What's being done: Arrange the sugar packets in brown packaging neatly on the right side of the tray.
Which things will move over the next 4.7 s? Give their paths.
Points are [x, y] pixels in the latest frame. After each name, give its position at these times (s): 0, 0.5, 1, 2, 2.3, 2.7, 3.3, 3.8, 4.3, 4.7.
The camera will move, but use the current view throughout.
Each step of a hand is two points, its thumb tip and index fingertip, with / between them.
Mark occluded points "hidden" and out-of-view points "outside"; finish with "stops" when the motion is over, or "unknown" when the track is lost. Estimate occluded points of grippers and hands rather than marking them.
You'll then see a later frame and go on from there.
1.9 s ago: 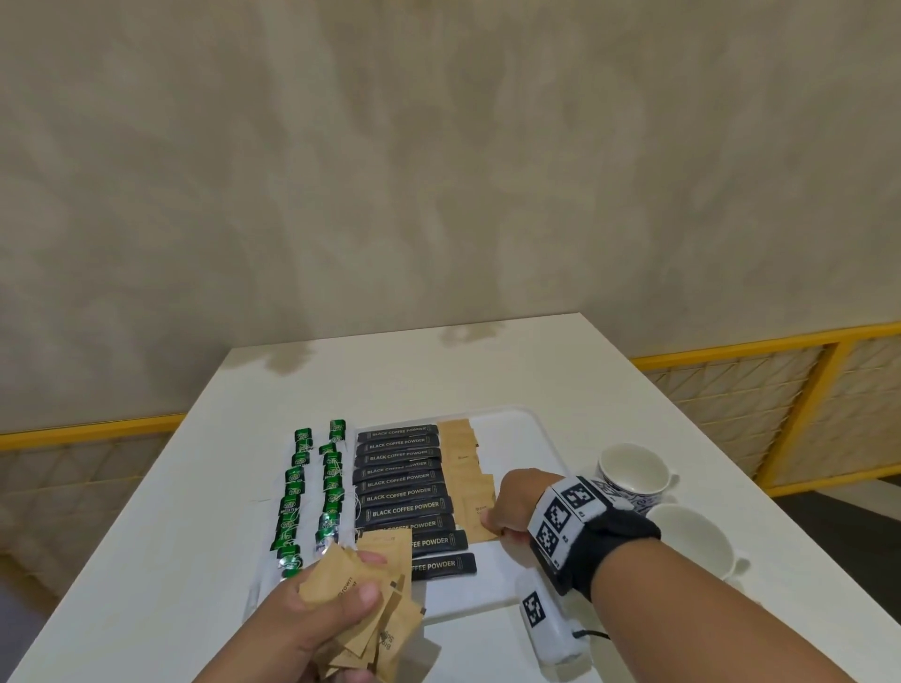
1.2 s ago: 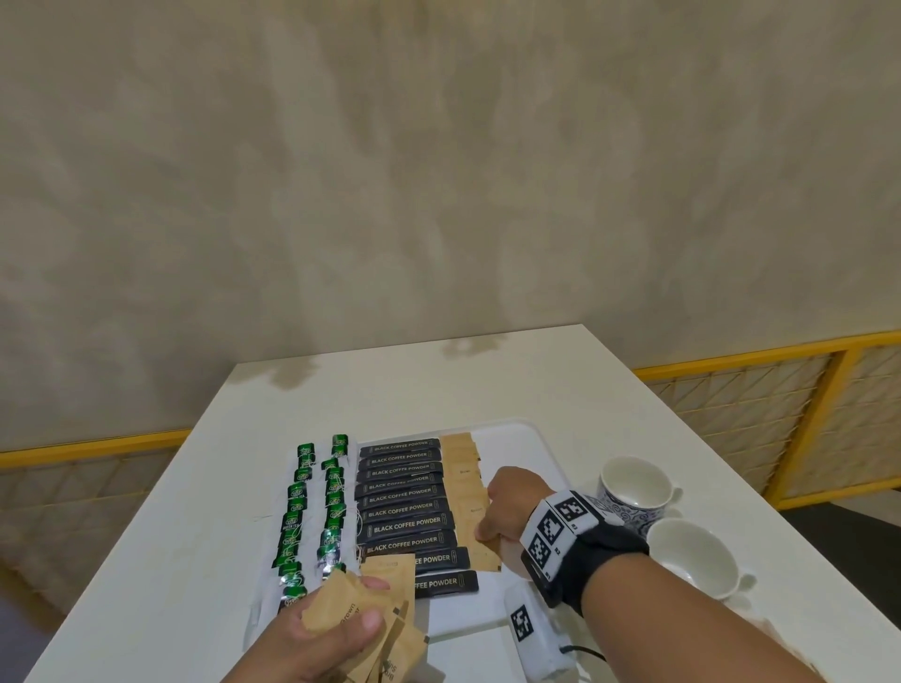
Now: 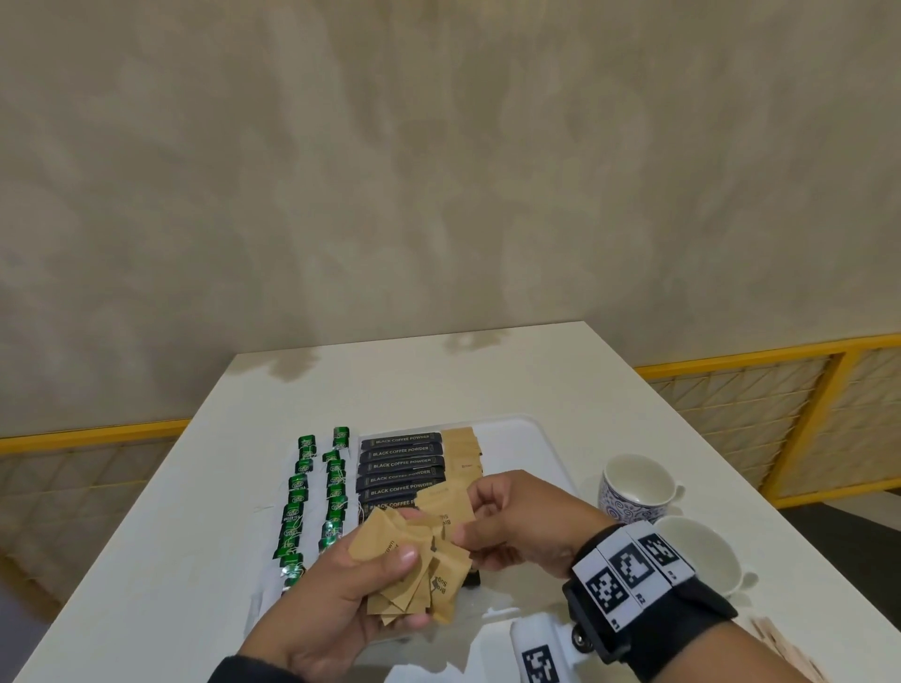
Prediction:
bunch of brown sugar packets: [405, 568] [384, 565] [382, 570] [417, 606] [419, 601] [465, 564] [458, 577] [451, 568] [424, 518] [423, 529]
brown sugar packet 2: [446, 507] [493, 494] [497, 566] [494, 565] [492, 562] [497, 561] [504, 561] [500, 557] [495, 572] [495, 572]
left hand: [424, 565]/[437, 533] [398, 563]/[413, 528] [401, 572]/[411, 535] [441, 616]/[448, 580] [442, 603]/[453, 573] [484, 567]/[489, 544] [476, 571]/[488, 548] [472, 569]/[480, 544] [434, 510]/[443, 480] [445, 550]/[449, 493]
right hand: [449, 538]/[454, 527] [511, 491]/[508, 485] [506, 514]/[486, 526] [492, 568]/[504, 525] [492, 552]/[506, 514] [504, 526]/[521, 529] [503, 565]/[514, 523] [502, 583]/[501, 525] [441, 525]/[453, 484] [443, 509]/[448, 495]

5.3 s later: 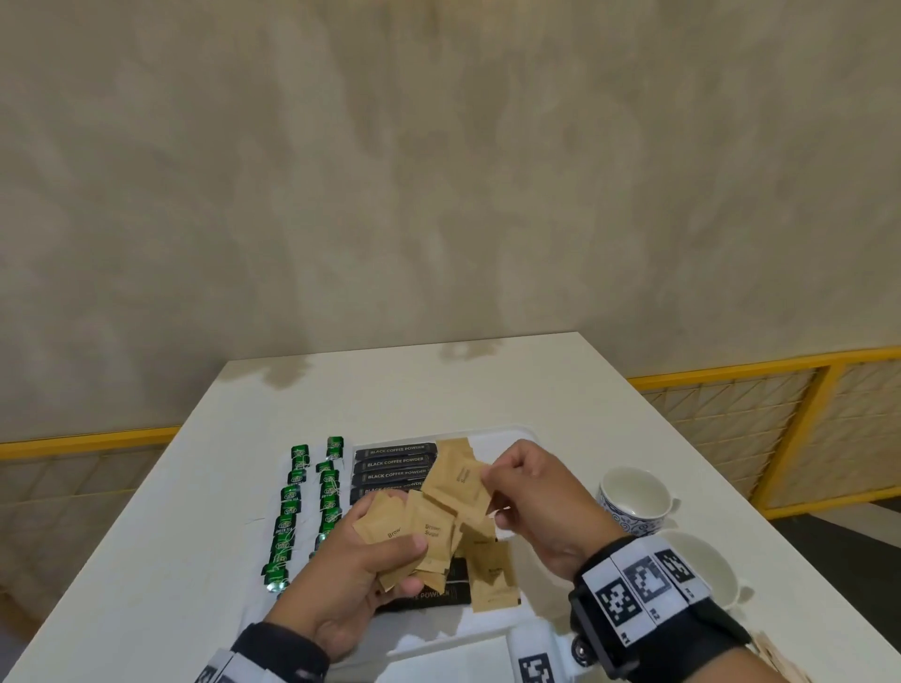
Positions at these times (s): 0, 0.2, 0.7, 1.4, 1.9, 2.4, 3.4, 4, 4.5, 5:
bunch of brown sugar packets: [408, 535] [397, 533] [421, 544] [390, 547] [404, 554] [413, 534] [399, 461] [381, 477] [392, 480] [401, 471]
brown sugar packet 3: [459, 482] [488, 491] [486, 539] [494, 573] [492, 585] stops
brown sugar packet 4: hidden hidden hidden hidden hidden hidden [456, 443] [488, 457] [483, 450] [484, 447]
left hand: [431, 553]/[425, 508] [413, 552]/[405, 510] [441, 572]/[434, 523] [407, 568]/[400, 522] [418, 577]/[413, 532] [431, 558]/[421, 510] [429, 467]/[405, 442] [403, 481]/[375, 450] [415, 487]/[387, 454] [421, 481]/[397, 448]
right hand: [483, 480]/[494, 476] [517, 501]/[513, 468] [508, 582]/[487, 534] [511, 572]/[532, 586] [516, 597]/[529, 593] [486, 506]/[490, 516] [473, 425]/[467, 433] [502, 434]/[509, 424] [494, 451]/[496, 431] [446, 429]/[451, 438]

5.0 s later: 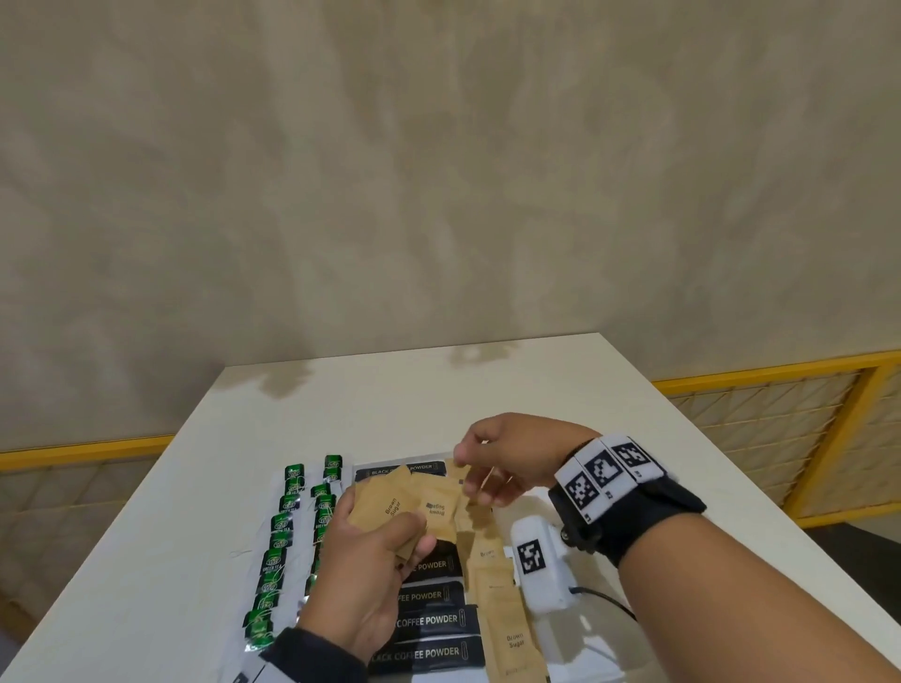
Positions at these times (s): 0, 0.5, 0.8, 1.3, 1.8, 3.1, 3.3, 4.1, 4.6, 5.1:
bunch of brown sugar packets: [403, 504] [393, 508] [398, 502] [385, 514] [387, 515] [416, 530] [418, 528] [423, 531] [436, 533] [454, 559]
brown sugar packet 5: [435, 506] [468, 484] [474, 555] [523, 502] [510, 497] [529, 508] [520, 513] [511, 514] [511, 509] [510, 505]
left hand: [425, 517]/[398, 476] [428, 516]/[402, 480] [431, 515]/[408, 482] [416, 525]/[389, 479] [421, 531]/[398, 488] [429, 537]/[423, 505] [433, 537]/[425, 504] [436, 533]/[428, 502] [454, 539]/[442, 506] [425, 505]/[491, 505]
right hand: [454, 454]/[460, 464] [480, 492]/[483, 476] [466, 571]/[456, 528] [537, 481]/[534, 473] [513, 485]/[529, 491] [550, 514]/[553, 524] [535, 516]/[541, 528] [527, 520]/[544, 525] [470, 524]/[482, 519] [447, 589]/[479, 539]

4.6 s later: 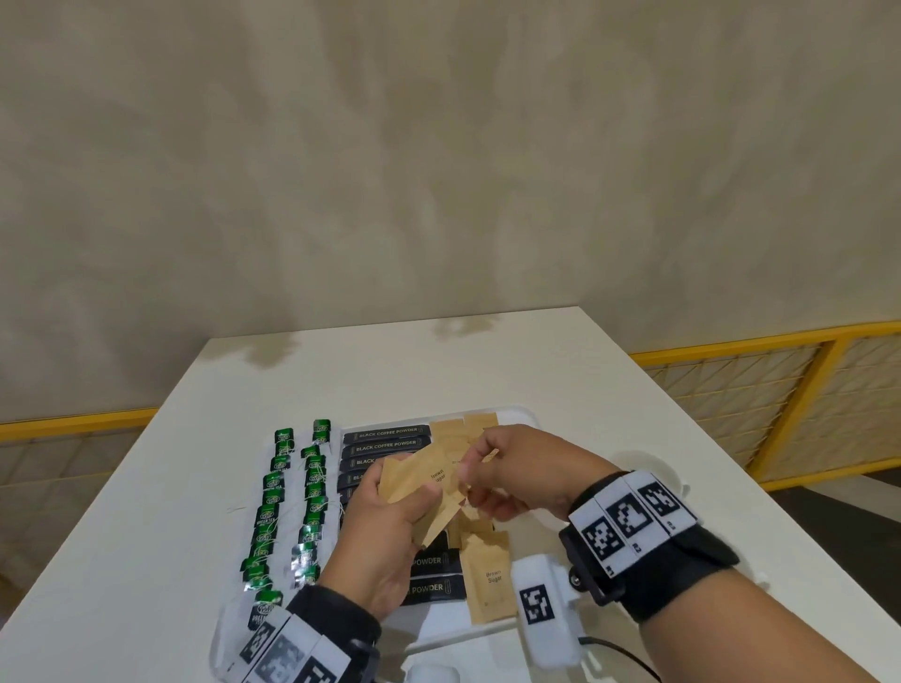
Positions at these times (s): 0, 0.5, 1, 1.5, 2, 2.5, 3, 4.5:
bunch of brown sugar packets: [421, 483] [438, 503] [421, 486] [413, 492] [418, 496] [420, 503] [410, 513] [428, 523]
brown sugar packet 6: hidden [451, 511] [463, 528] [508, 490] [505, 496] [503, 490] [501, 483] [501, 483]
brown sugar packet 7: hidden hidden hidden hidden hidden [468, 523] [522, 515] [523, 509]
left hand: [438, 488]/[427, 460] [411, 456]/[472, 456] [434, 486]/[439, 462] [415, 489]/[412, 466] [419, 497]/[420, 473] [460, 506]/[438, 484] [421, 531]/[422, 488] [447, 532]/[442, 499]
right hand: [452, 473]/[464, 470] [431, 528]/[461, 486] [466, 506]/[483, 512] [540, 477]/[537, 450] [539, 483]/[538, 456] [462, 505]/[479, 503] [541, 504]/[528, 483] [541, 515]/[552, 525]

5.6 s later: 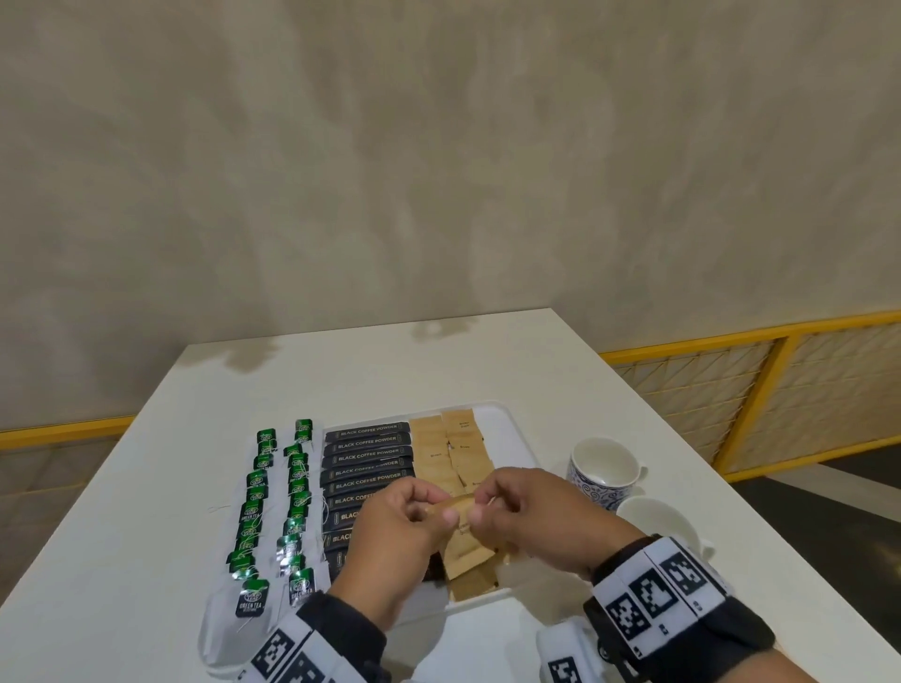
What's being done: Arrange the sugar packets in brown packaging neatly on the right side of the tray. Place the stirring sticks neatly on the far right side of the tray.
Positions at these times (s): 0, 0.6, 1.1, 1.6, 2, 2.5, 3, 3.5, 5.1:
brown sugar packet 8: [465, 538] [513, 550] stops
left hand: [452, 515]/[449, 506] [437, 538]/[456, 532] [477, 552]/[493, 545] [455, 543]/[474, 537] [448, 540]/[466, 531] [439, 507]/[434, 469] [430, 489]/[420, 454] [427, 486]/[423, 457] unknown
right hand: [466, 511]/[478, 514] [536, 541]/[536, 549] [516, 541]/[523, 515] [516, 497]/[512, 473] [516, 497]/[515, 489] [488, 448]/[487, 444] [484, 416]/[486, 412] [479, 422]/[485, 415] unknown

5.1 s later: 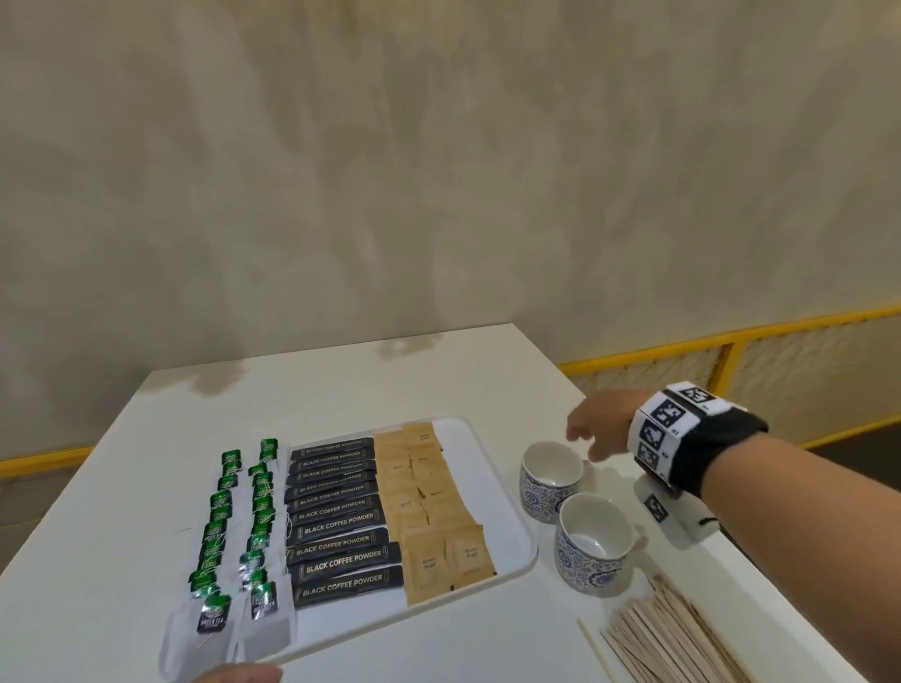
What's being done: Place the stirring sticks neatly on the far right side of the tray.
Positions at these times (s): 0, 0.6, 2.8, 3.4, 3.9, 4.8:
bundle of wooden stirring sticks: [662, 641] [662, 641] [662, 641] [662, 641] [625, 643] [571, 645]

